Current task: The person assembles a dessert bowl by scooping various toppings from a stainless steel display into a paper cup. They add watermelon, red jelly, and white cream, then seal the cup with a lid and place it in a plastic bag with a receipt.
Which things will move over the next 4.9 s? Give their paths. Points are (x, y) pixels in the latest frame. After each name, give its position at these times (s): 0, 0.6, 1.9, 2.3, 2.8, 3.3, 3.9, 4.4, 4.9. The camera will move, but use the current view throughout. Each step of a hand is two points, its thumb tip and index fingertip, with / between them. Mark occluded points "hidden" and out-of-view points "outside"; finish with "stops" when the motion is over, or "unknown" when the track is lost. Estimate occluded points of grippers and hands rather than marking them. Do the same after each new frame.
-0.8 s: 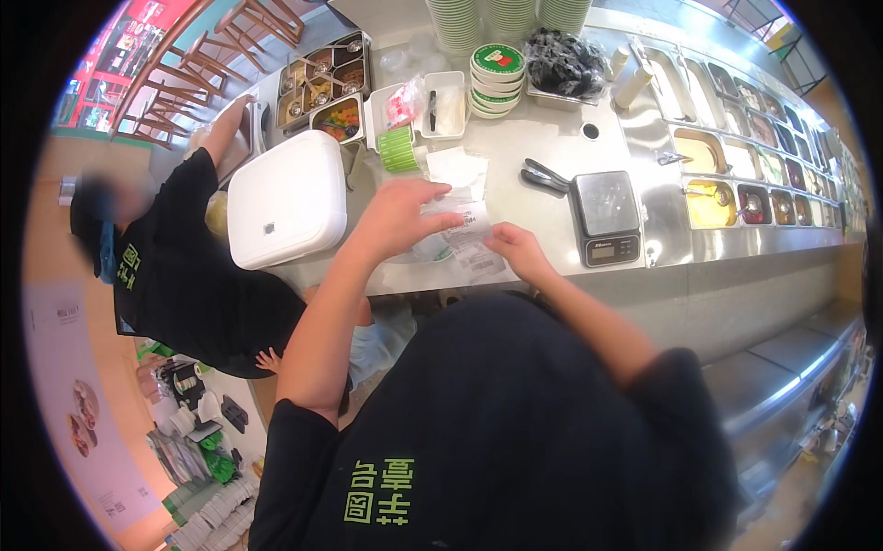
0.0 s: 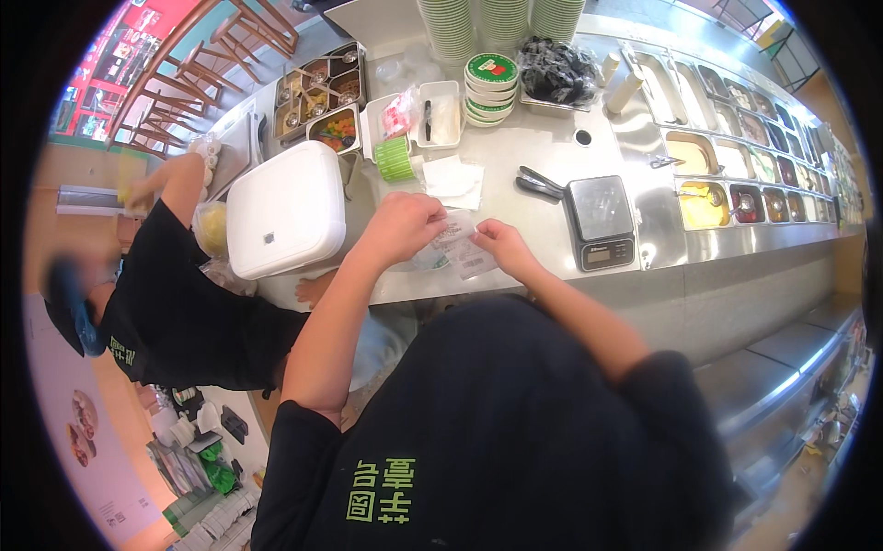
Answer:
black stapler: (539, 183) (539, 183) (485, 211) (463, 211) (456, 230) (477, 221) (322, 281) (402, 250) (429, 245)
clear plastic bag with paper receipt: (457, 245) (453, 235) (449, 234) (444, 243) (434, 241) (436, 236) (410, 259) (414, 251) (423, 249)
left hand: (443, 227)/(437, 219) (442, 220)/(436, 212) (439, 212)/(439, 209) (434, 211)/(436, 208) (423, 212)/(431, 205) (426, 206)/(421, 181) (342, 286)/(315, 268) (407, 275)/(386, 242) (433, 260)/(420, 244)
right hand: (469, 236)/(472, 238) (465, 214)/(471, 210) (489, 236)/(483, 192) (468, 231)/(462, 198) (461, 248)/(455, 223) (479, 234)/(473, 203) (372, 262)/(359, 239) (388, 243)/(390, 242) (399, 244)/(401, 246)

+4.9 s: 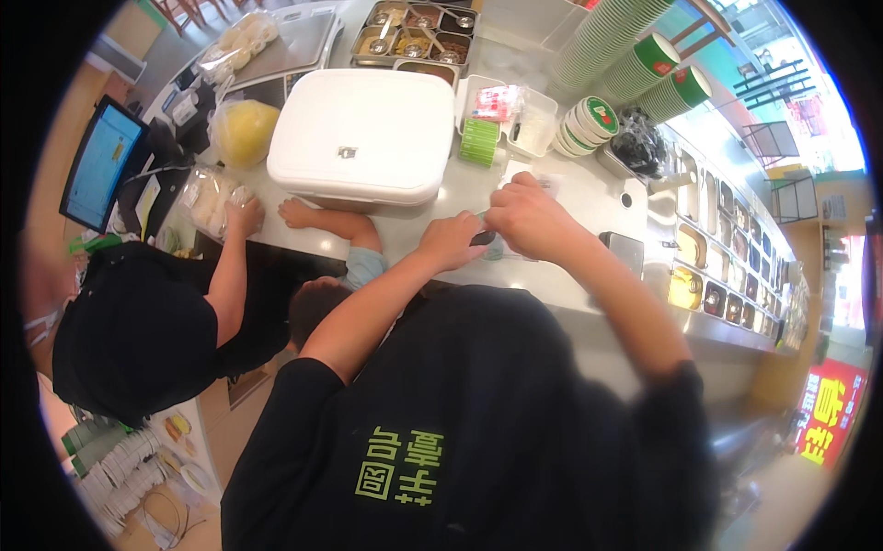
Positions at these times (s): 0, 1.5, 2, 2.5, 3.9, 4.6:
black stapler: (481, 236) hidden (624, 209) (624, 209) hidden hidden
clear plastic bag with paper receipt: (513, 242) (513, 208) (491, 205) (500, 203) stops
left hand: (484, 251)/(474, 231) (507, 208)/(498, 193) (477, 212)/(470, 189) (479, 195)/(476, 184) (476, 141)/(471, 140) (476, 141)/(482, 128)
right hand: (499, 229)/(500, 231) (561, 236)/(565, 228) (529, 197)/(528, 191) (546, 168)/(546, 170) (497, 137)/(493, 139) (496, 157)/(493, 143)

